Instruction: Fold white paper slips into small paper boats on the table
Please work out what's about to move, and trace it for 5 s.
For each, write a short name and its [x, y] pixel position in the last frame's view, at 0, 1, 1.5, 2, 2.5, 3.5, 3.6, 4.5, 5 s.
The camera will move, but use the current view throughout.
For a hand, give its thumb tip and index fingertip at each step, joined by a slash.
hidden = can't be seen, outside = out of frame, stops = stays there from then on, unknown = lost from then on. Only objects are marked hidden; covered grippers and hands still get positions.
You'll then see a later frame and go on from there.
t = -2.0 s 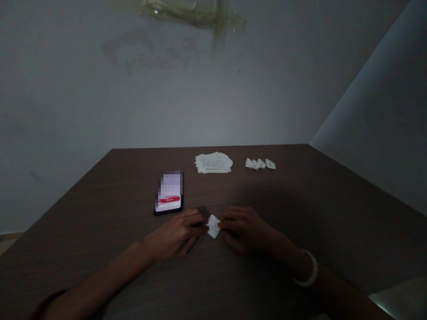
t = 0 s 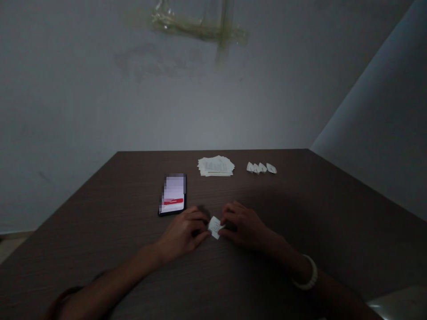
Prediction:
left hand: [211, 233]/[208, 238] [210, 229]/[212, 234] [207, 223]/[210, 225] [207, 223]/[209, 227] [206, 222]/[209, 226] [206, 220]/[209, 224] stops
right hand: [221, 234]/[222, 226] [221, 229]/[220, 228] [222, 223]/[223, 225] [221, 223]/[224, 224] [219, 221]/[224, 223] [219, 223]/[214, 227] [219, 224]/[213, 227] [231, 228]/[228, 232] [219, 223]/[224, 220]

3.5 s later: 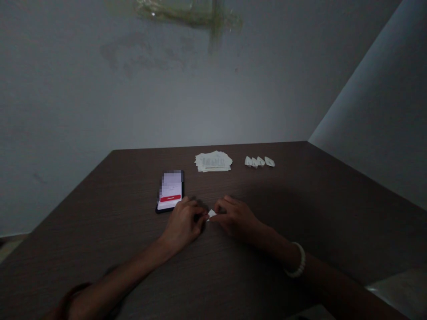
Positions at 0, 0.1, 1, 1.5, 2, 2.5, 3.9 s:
left hand: [204, 215]/[207, 220] [204, 215]/[206, 219] [206, 216]/[207, 217] [204, 217]/[205, 217] [209, 221]/[209, 215] [211, 218]/[211, 225] [210, 217]/[214, 212]
right hand: [217, 218]/[212, 222] [217, 219]/[211, 222] [229, 222]/[226, 226] [217, 218]/[222, 215] [217, 219]/[219, 218] [216, 218]/[218, 220] [214, 223]/[214, 216]

